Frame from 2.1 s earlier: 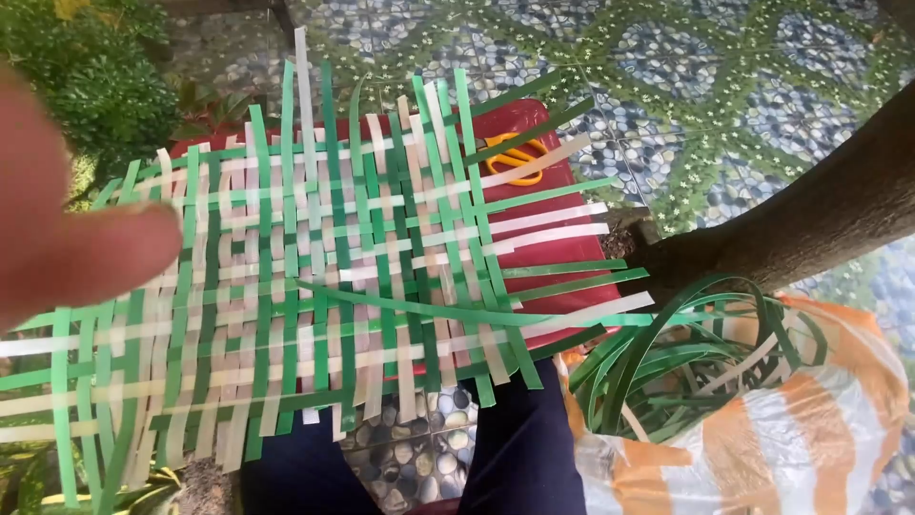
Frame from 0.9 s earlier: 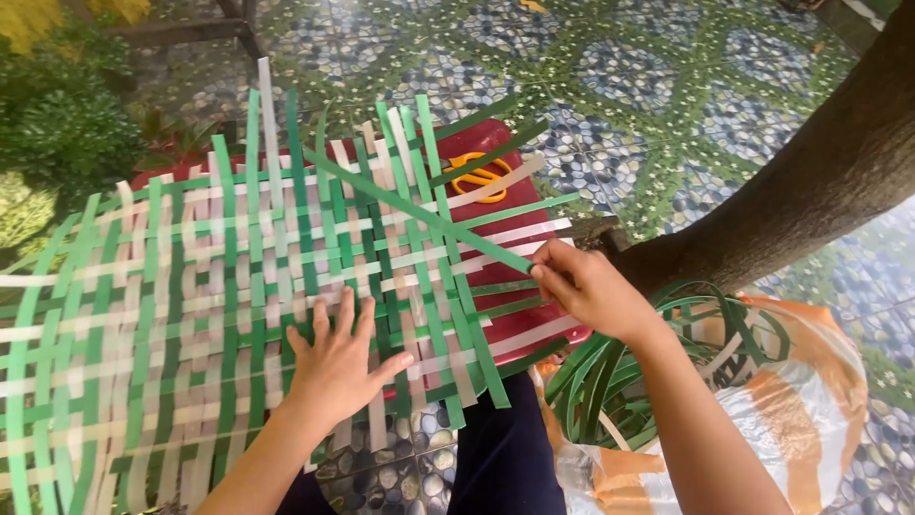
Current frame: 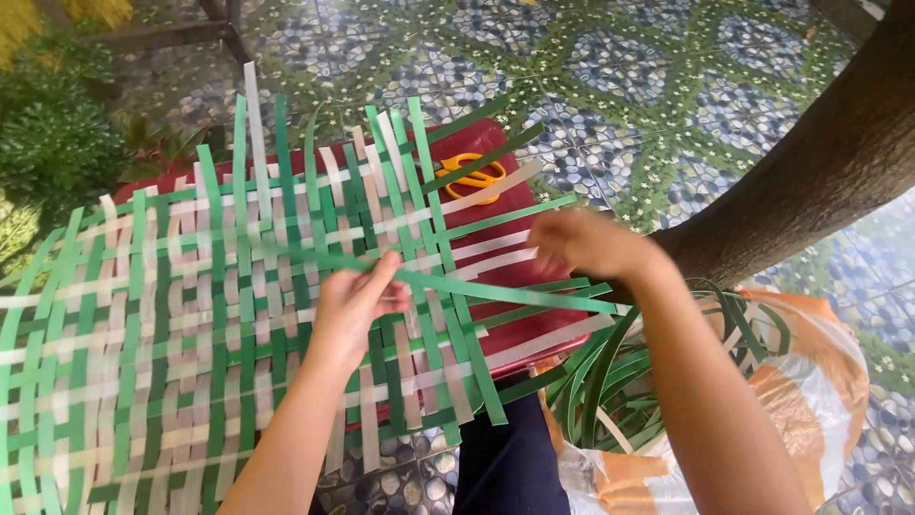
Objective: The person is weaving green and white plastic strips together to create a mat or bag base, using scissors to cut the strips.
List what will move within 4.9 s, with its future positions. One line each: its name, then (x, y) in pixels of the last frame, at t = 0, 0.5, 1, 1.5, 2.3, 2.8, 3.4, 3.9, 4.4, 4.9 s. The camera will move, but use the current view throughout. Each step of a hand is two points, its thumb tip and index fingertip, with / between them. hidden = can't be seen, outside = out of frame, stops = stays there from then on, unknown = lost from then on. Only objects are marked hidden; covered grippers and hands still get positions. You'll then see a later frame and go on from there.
orange-handled scissors: (467, 176) (460, 169) (607, 167) (839, 508) outside outside outside outside (605, 510) outside
long green plastic strip: (422, 280) (395, 327) (442, 398) (392, 480) (323, 491) (327, 482) (343, 506) (334, 512) outside outside
left hand: (400, 258)/(404, 272) (467, 318)/(485, 306) (553, 386)/(575, 364) (446, 466)/(467, 437) (347, 475)/(378, 468) (378, 456)/(397, 437) (502, 457)/(522, 455) (481, 460)/(500, 459) (476, 464)/(497, 468) (547, 473)/(554, 489)
right hand: (535, 243)/(531, 251) (474, 184)/(482, 166) (626, 178)/(633, 190) (724, 498)/(725, 472) outside (591, 512)/outside outside (574, 511)/outside (573, 507)/outside outside

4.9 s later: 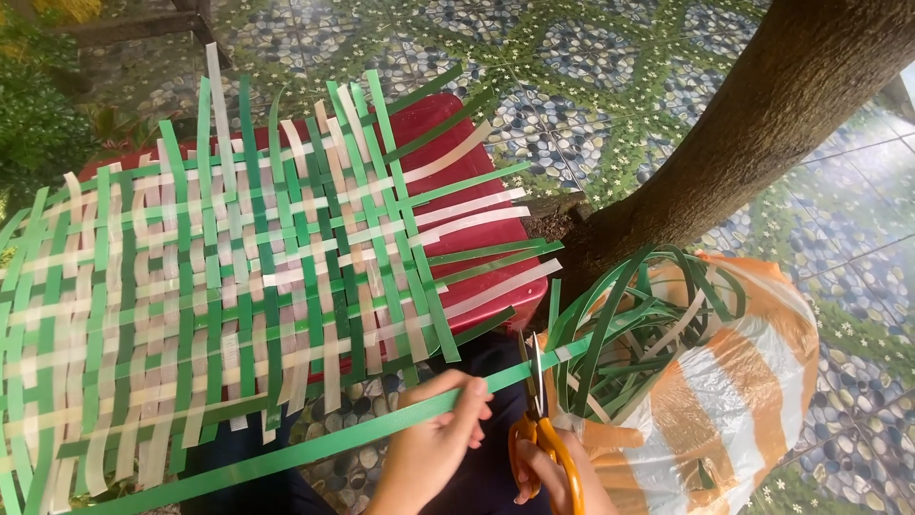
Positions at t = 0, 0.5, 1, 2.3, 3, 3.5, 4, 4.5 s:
orange-handled scissors: (540, 426) (537, 427) (538, 431) (544, 437) (631, 302) (522, 144) (437, 145) (446, 118)
long green plastic strip: (307, 451) (360, 470) (330, 465) (275, 453) (201, 409) (244, 219) (260, 200) (405, 97)
left hand: (481, 385)/(492, 404) (511, 379)/(477, 410) (509, 378)/(475, 411) (512, 382)/(494, 424) (417, 397)/(439, 391) (245, 345)/(281, 354) (245, 369)/(263, 345) (384, 268)/(390, 254)
right hand: (513, 436)/(526, 480) (517, 429)/(514, 472) (509, 437)/(516, 486) (544, 453)/(531, 488) (626, 325)/(627, 348) (523, 152)/(531, 145) (441, 152)/(438, 149) (497, 95)/(461, 109)

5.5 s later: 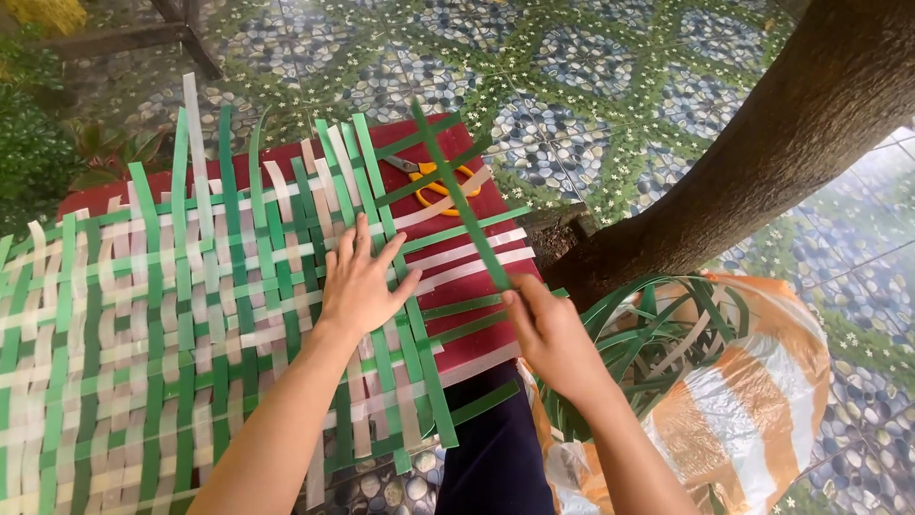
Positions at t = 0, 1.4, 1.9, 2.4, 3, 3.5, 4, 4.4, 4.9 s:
long green plastic strip: (489, 257) (481, 275) (478, 233) (448, 259) (449, 257) (491, 253) (466, 259) (475, 257) (524, 196)
green and white woven mat: (197, 336) (210, 338) (212, 347) (214, 340) stops
left hand: (419, 273)/(403, 238) (425, 299)/(410, 257) (423, 310)/(402, 256) (412, 245)/(394, 206) (416, 226)/(405, 198) (417, 227)/(401, 196) (417, 227)/(392, 192) (425, 232)/(409, 211) (442, 237)/(423, 225)
right hand: (509, 300)/(499, 295) (488, 286)/(479, 279) (474, 235)/(465, 217) (454, 275)/(449, 242) (459, 268)/(454, 235) (496, 263)/(501, 227) (465, 255)/(458, 227) (473, 263)/(461, 233) (522, 203)/(508, 193)

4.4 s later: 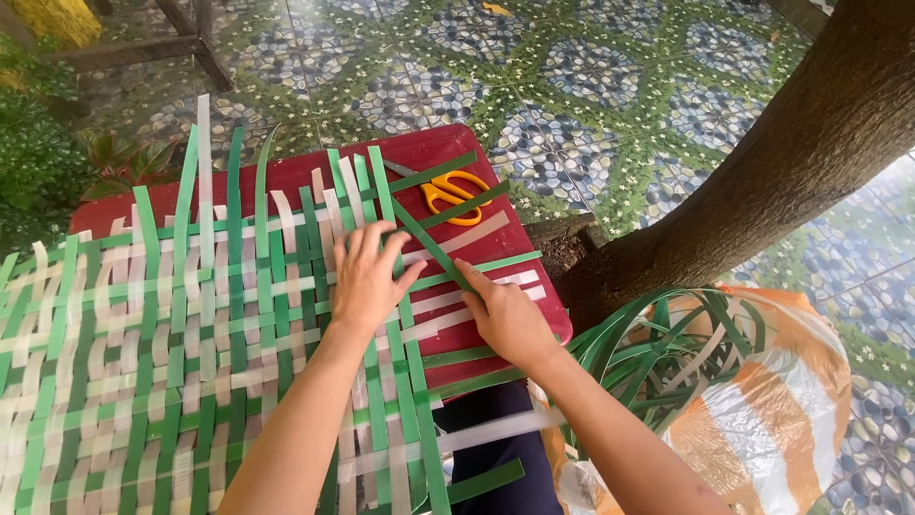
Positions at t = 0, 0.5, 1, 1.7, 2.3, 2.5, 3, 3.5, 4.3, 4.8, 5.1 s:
long green plastic strip: (473, 292) (525, 227) (527, 197) (475, 292) (487, 273) (490, 274) (518, 252) (520, 247) (444, 275) (452, 274) (445, 271)
left hand: (421, 262)/(405, 239) (441, 265)/(420, 252) (418, 262)/(415, 252) (390, 287)/(402, 260) (432, 309)/(426, 303) (446, 308)/(432, 296) (441, 306)/(434, 291) (434, 305)/(435, 283) (434, 337)/(431, 295) (435, 349)/(423, 309) (439, 363)/(424, 333)
right hand: (470, 299)/(458, 266) (523, 234)/(508, 223) (537, 206)/(519, 194) (481, 302)/(463, 274) (502, 299)/(496, 297) (516, 298)/(504, 290) (537, 264)/(530, 254) (542, 248)/(528, 246) (471, 336)/(463, 300) (484, 335)/(477, 313) (479, 342)/(467, 306)

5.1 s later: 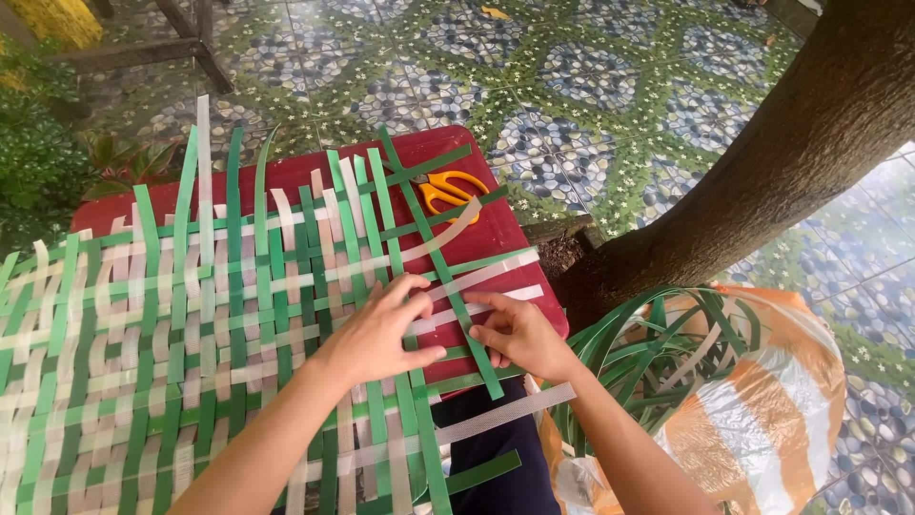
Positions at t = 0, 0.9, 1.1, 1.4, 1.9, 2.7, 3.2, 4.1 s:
long green plastic strip: (442, 267) (471, 280) (476, 275) (473, 277) (438, 257) stops
left hand: (436, 356)/(421, 327) (452, 349)/(451, 350) (455, 353)/(452, 348) (451, 358)/(449, 349) (467, 364)/(451, 327) (447, 366)/(478, 341) (474, 375)/(468, 332) (474, 358)/(468, 327)
right hand: (475, 336)/(464, 301) (497, 303)/(473, 288) (501, 291)/(477, 282) (502, 297)/(479, 284) (470, 323)/(471, 311) (536, 355)/(551, 370) (555, 401)/(555, 411) (544, 408)/(549, 416)

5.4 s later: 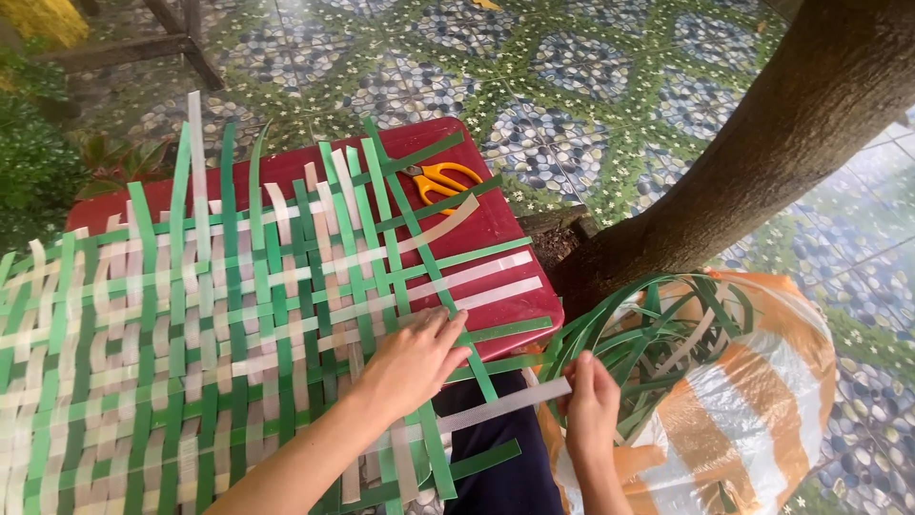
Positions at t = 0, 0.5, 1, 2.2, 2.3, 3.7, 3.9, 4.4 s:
long green plastic strip: (430, 263) (436, 269) (436, 293) (423, 294) (423, 293) (426, 300) stops
left hand: (468, 348)/(467, 314) (477, 426)/(457, 315) (456, 394)/(435, 297) (420, 392)/(397, 288) (421, 394)/(399, 291) (425, 246)/(362, 226) (425, 250)/(357, 222) (419, 251)/(355, 225)
right hand: (580, 355)/(560, 382) (486, 416)/(477, 414) (467, 447)/(461, 465) (460, 417)/(453, 383) (460, 415)/(454, 380) (457, 416)/(454, 383) (456, 418)/(453, 385) (446, 420)/(448, 387)

